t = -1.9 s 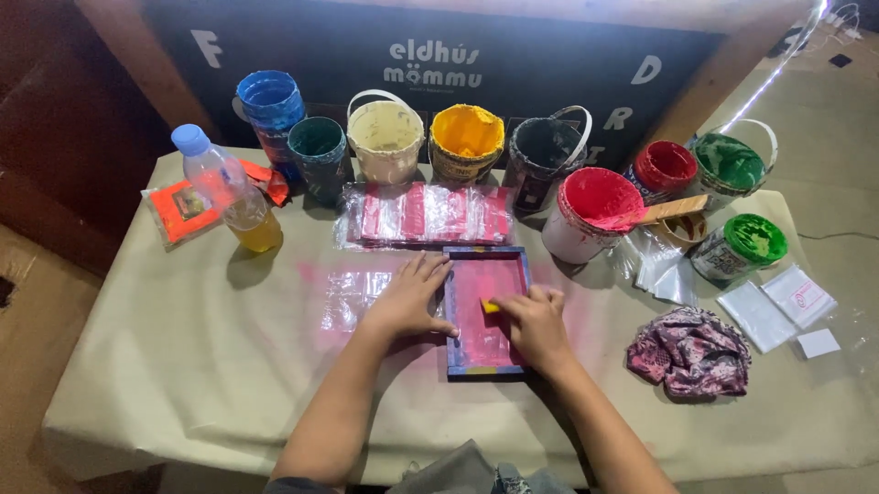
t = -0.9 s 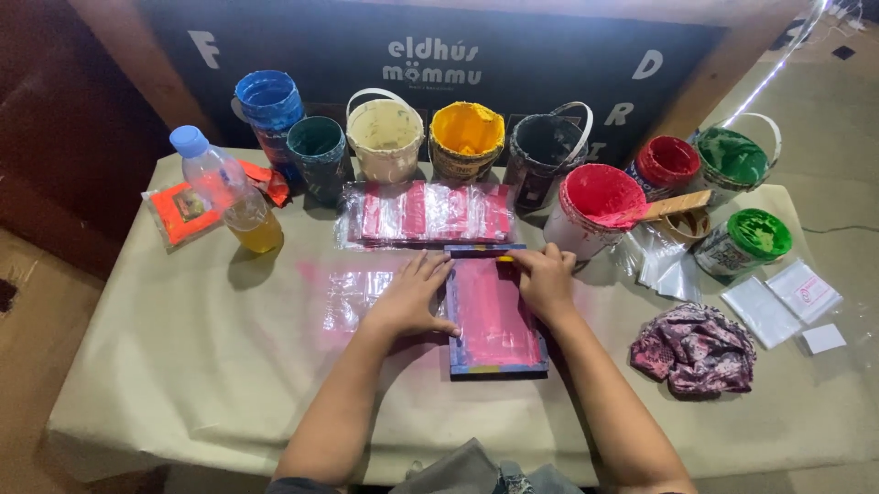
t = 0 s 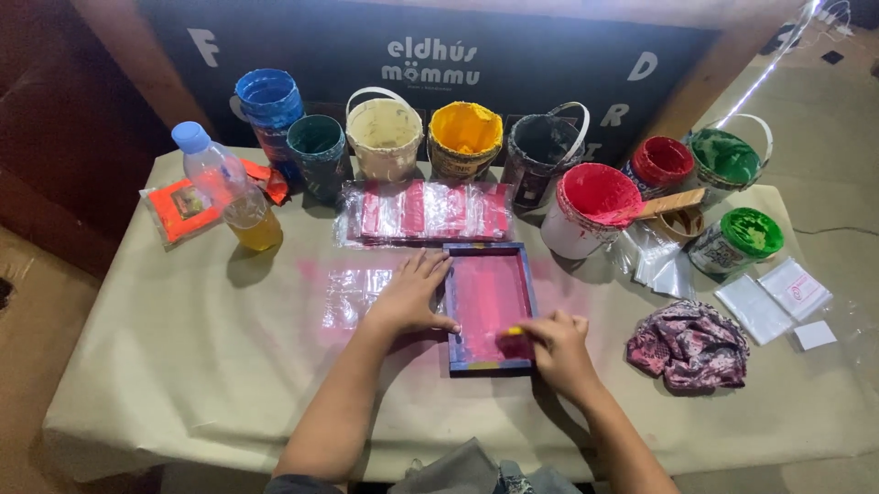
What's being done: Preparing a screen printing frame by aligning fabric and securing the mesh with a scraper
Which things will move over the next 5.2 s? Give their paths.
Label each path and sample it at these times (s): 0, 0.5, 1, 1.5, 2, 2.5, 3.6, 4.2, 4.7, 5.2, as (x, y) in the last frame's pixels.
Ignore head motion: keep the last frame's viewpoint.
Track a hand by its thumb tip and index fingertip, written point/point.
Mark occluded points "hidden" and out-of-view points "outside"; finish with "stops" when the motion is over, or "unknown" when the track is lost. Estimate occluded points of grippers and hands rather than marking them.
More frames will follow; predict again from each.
small yellow scraper: (514, 331) (487, 261) (490, 311) (496, 345) (512, 309) (503, 274) (506, 255) (519, 340) (497, 342) (484, 265)
right hand: (533, 338)/(516, 330) (499, 263)/(487, 258) (506, 315)/(490, 305) (513, 351)/(494, 339) (517, 318)/(508, 310) (516, 277)/(500, 271) (516, 257)/(509, 254) (542, 353)/(522, 338) (508, 355)/(500, 348) (491, 272)/(487, 265)

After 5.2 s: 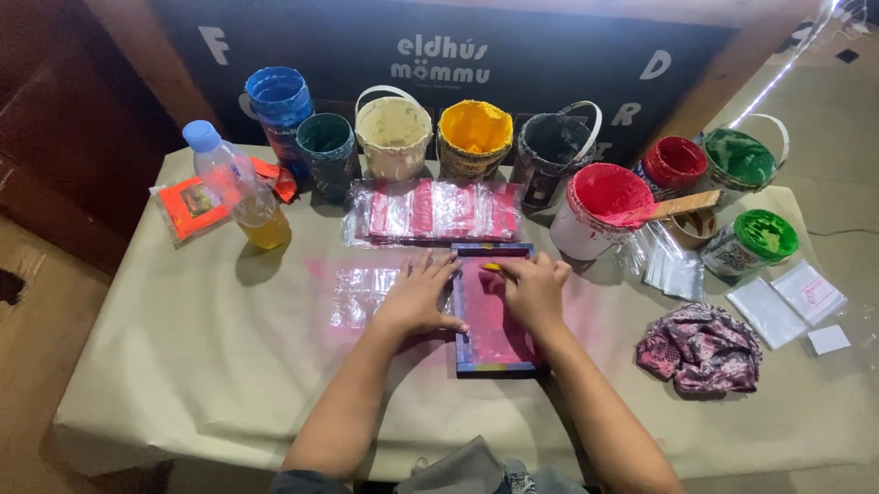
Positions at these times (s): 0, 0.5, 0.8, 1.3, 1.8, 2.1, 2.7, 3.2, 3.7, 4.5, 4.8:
small yellow scraper: (492, 266) (499, 334) (515, 295) (506, 281) (512, 342) (516, 299) (497, 294) (504, 352) (489, 260) (497, 349) (505, 336)
right hand: (498, 273)/(495, 266) (516, 344)/(502, 333) (527, 301)/(517, 297) (520, 288)/(508, 281) (534, 350)/(513, 336) (526, 305)/(519, 298) (511, 298)/(499, 291) (520, 362)/(507, 348) (499, 265)/(491, 258) (524, 355)/(501, 341) (523, 346)/(509, 340)

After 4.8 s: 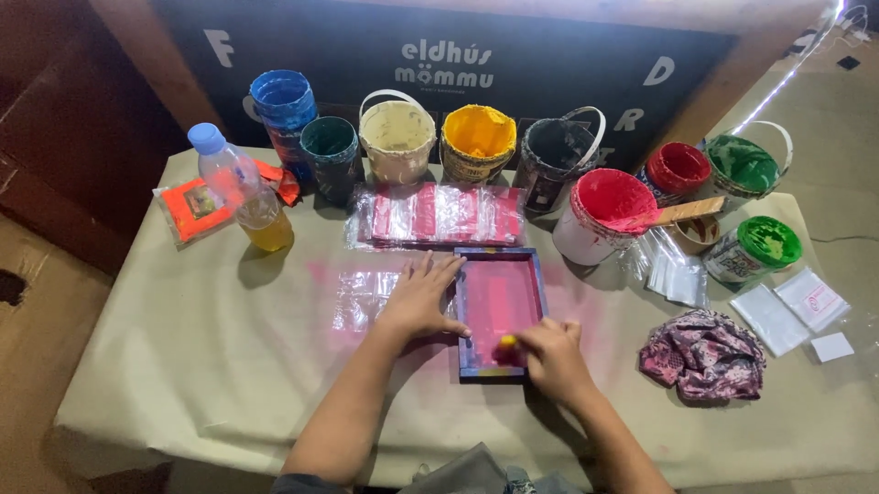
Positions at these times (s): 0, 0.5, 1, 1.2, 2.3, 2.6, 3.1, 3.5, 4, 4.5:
small yellow scraper: (507, 340) (506, 265) (511, 333) (514, 355) (525, 325) (527, 363) (504, 271) (500, 309) (511, 354) (512, 257)
right hand: (525, 350)/(510, 345) (515, 269)/(507, 263) (528, 344)/(512, 325) (533, 362)/(518, 346) (541, 326)/(527, 318) (546, 372)/(529, 357) (512, 277)/(501, 267) (514, 317)/(500, 310) (523, 360)/(512, 353) (520, 262)/(514, 258)

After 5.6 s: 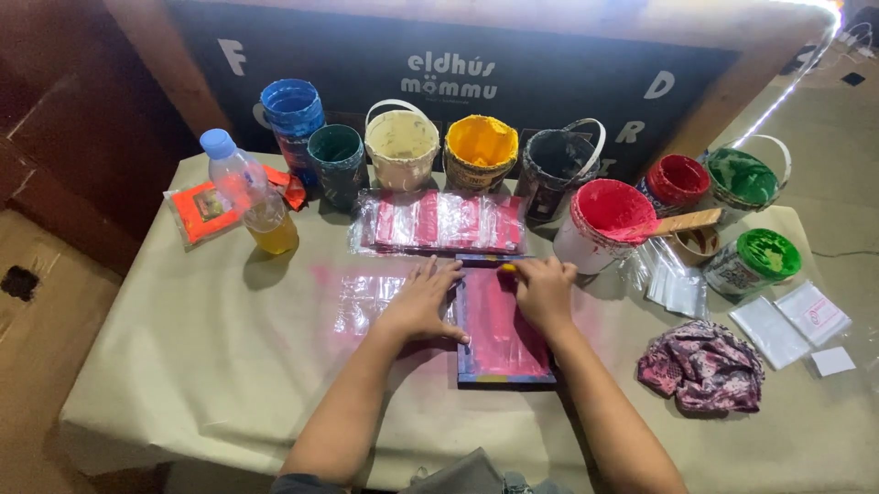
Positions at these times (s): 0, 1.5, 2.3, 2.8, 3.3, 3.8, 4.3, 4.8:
small yellow scraper: (508, 268) (492, 280) (493, 306) (479, 293) (483, 358) (500, 278) (490, 323) (506, 325)
right hand: (519, 275)/(511, 266) (500, 287)/(491, 278) (504, 313)/(494, 307) (489, 297)/(481, 293) (502, 363)/(483, 348) (510, 285)/(498, 276) (505, 329)/(490, 319) (511, 334)/(503, 331)

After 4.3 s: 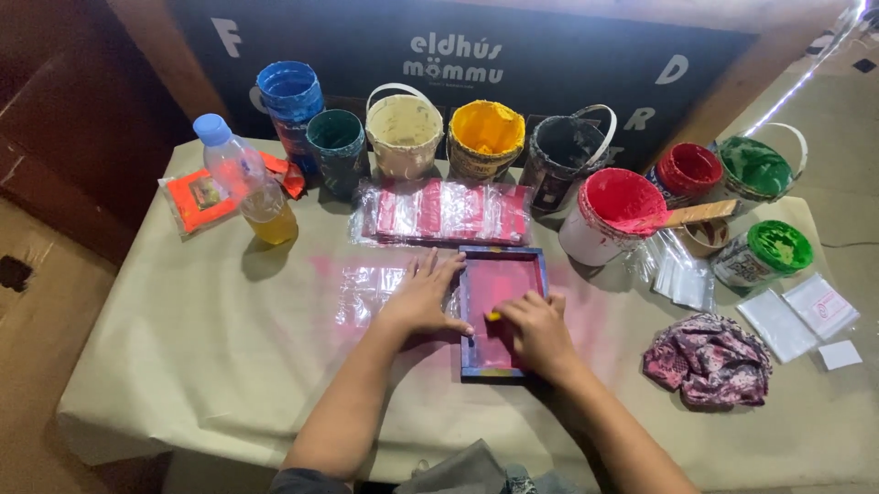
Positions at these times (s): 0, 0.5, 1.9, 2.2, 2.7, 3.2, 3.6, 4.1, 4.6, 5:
small yellow scraper: (493, 316) (509, 318) (526, 260) (523, 282) (529, 358) (500, 269) (509, 340) (519, 261) (515, 308) (520, 338)
right hand: (508, 322)/(493, 312) (515, 328)/(506, 324) (536, 264)/(530, 259) (537, 285)/(526, 281) (547, 367)/(530, 356) (511, 274)/(503, 270) (522, 352)/(511, 342) (533, 267)/(524, 260) (529, 314)/(515, 301) (539, 344)/(517, 338)

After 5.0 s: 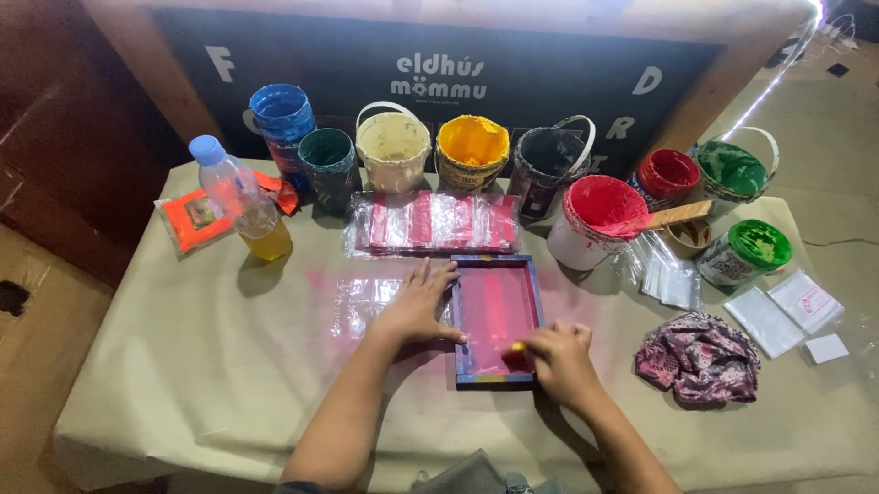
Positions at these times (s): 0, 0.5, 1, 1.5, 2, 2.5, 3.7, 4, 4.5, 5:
small yellow scraper: (516, 347) (500, 276) (507, 358) (506, 312) (489, 298) (495, 369) (514, 371) (526, 292) (518, 302) (522, 361)
right hand: (535, 352)/(514, 347) (509, 279)/(497, 275) (523, 364)/(506, 353) (518, 317)/(507, 311) (502, 302)/(490, 297) (507, 375)/(494, 370) (528, 372)/(513, 361) (538, 298)/(529, 292) (530, 305)/(518, 300) (540, 377)/(522, 365)

